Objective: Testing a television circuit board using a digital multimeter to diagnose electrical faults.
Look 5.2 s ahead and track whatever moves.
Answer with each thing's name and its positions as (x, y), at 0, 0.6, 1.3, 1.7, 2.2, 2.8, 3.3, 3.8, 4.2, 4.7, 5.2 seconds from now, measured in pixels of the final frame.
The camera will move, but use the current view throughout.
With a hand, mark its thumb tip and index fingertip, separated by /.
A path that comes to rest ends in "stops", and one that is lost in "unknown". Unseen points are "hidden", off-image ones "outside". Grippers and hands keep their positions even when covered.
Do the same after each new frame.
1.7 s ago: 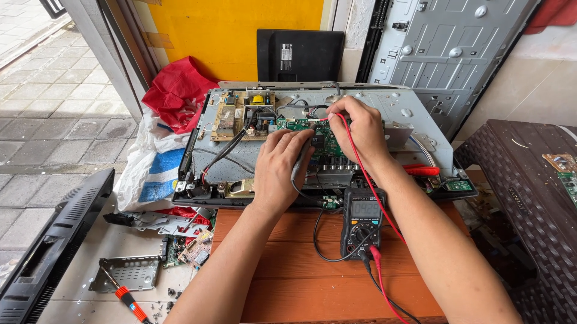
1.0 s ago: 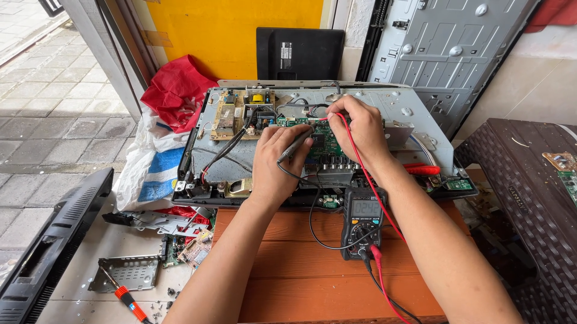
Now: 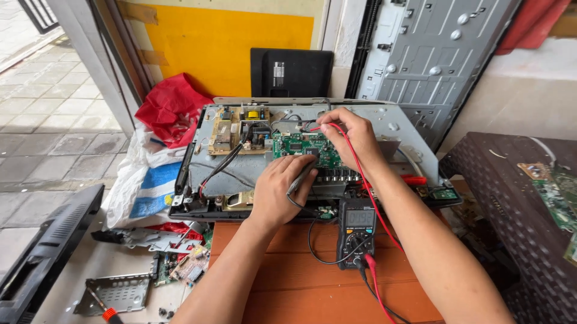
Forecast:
red multimeter probe: (323, 128) (349, 155) stops
black multimeter probe: (302, 176) (307, 180) (310, 165) (309, 166) stops
left hand: (315, 170)/(314, 159) (323, 176)/(322, 166) (327, 167)/(324, 162) stops
right hand: (324, 125)/(322, 123) (351, 153)/(351, 152) (353, 155)/(353, 155) stops

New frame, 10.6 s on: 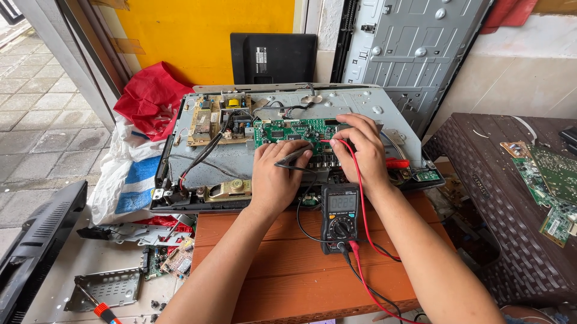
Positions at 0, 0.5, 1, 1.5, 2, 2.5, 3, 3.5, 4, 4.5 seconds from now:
black multimeter probe: (293, 157) (294, 157) (294, 157) (294, 157) (299, 164) (304, 175) stops
left hand: (310, 152)/(307, 146) (311, 154)/(308, 146) (311, 153)/(307, 147) (311, 153)/(308, 147) (314, 158)/(312, 148) (317, 161)/(317, 150) stops

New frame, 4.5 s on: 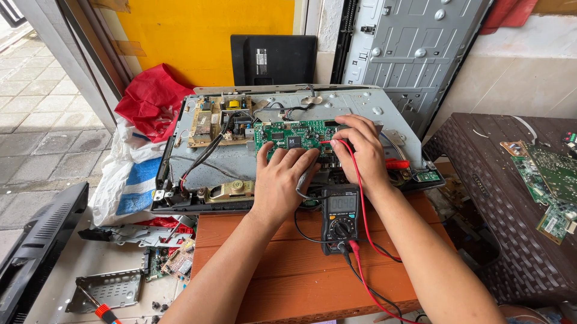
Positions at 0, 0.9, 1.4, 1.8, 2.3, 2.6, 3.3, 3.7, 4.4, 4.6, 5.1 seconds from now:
red multimeter probe: (334, 141) (333, 141) (333, 140) (334, 135) (338, 136) (337, 136) (326, 123) stops
black multimeter probe: (304, 176) (304, 176) (302, 174) (290, 165) (302, 156) (309, 164) stops
left hand: (318, 164)/(316, 152) (318, 163)/(316, 152) (318, 163)/(315, 150) (303, 153)/(302, 139) (314, 145)/(310, 131) (317, 152)/(313, 140) stops
right hand: (334, 139)/(335, 139) (334, 139)/(335, 139) (335, 140)/(336, 139) (338, 136)/(338, 135) (340, 136)/(341, 135) (340, 135)/(339, 134) (327, 121)/(327, 120) (323, 123)/(324, 122) stops

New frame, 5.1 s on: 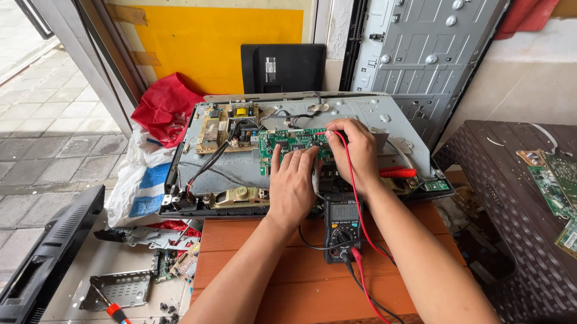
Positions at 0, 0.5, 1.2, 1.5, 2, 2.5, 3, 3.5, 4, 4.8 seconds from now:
black multimeter probe: (316, 174) (316, 174) (296, 148) (292, 144) (291, 144) (291, 144) (288, 147) (293, 148) (283, 148) (276, 149)
left hand: (322, 161)/(316, 148) (322, 161)/(316, 149) (310, 142)/(307, 136) (307, 138)/(304, 133) (308, 138)/(306, 135) (308, 139)/(306, 136) (306, 140)/(305, 137) (309, 144)/(307, 142) (298, 140)/(296, 134) (292, 141)/(291, 138)

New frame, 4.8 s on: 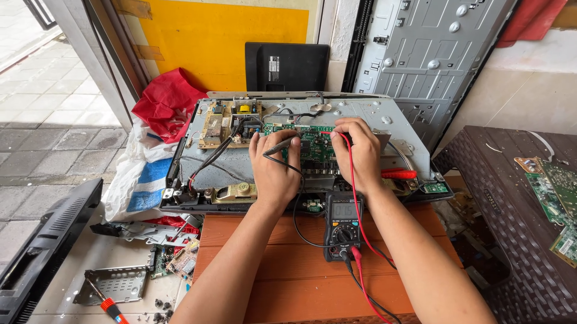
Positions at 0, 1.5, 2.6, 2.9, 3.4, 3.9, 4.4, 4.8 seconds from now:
red multimeter probe: (333, 133) (321, 144) (324, 140) (346, 127) (356, 124) (346, 122) (297, 145) (297, 145)
black multimeter probe: (279, 146) (228, 136) (226, 134) (214, 135) (220, 133) (230, 140) (270, 186) (285, 193)
left hand: (296, 138)/(295, 135) (257, 131)/(260, 131) (254, 128)/(256, 131) (241, 126)/(247, 129) (249, 127)/(255, 131) (255, 130)/(258, 129) (285, 171)/(281, 167) (290, 170)/(286, 168)
right hand: (334, 132)/(335, 133) (322, 141)/(324, 142) (324, 139)/(325, 139) (349, 126)/(349, 128) (361, 124)/(361, 125) (351, 124)/(351, 123) (299, 144)/(297, 142) (300, 143)/(297, 140)

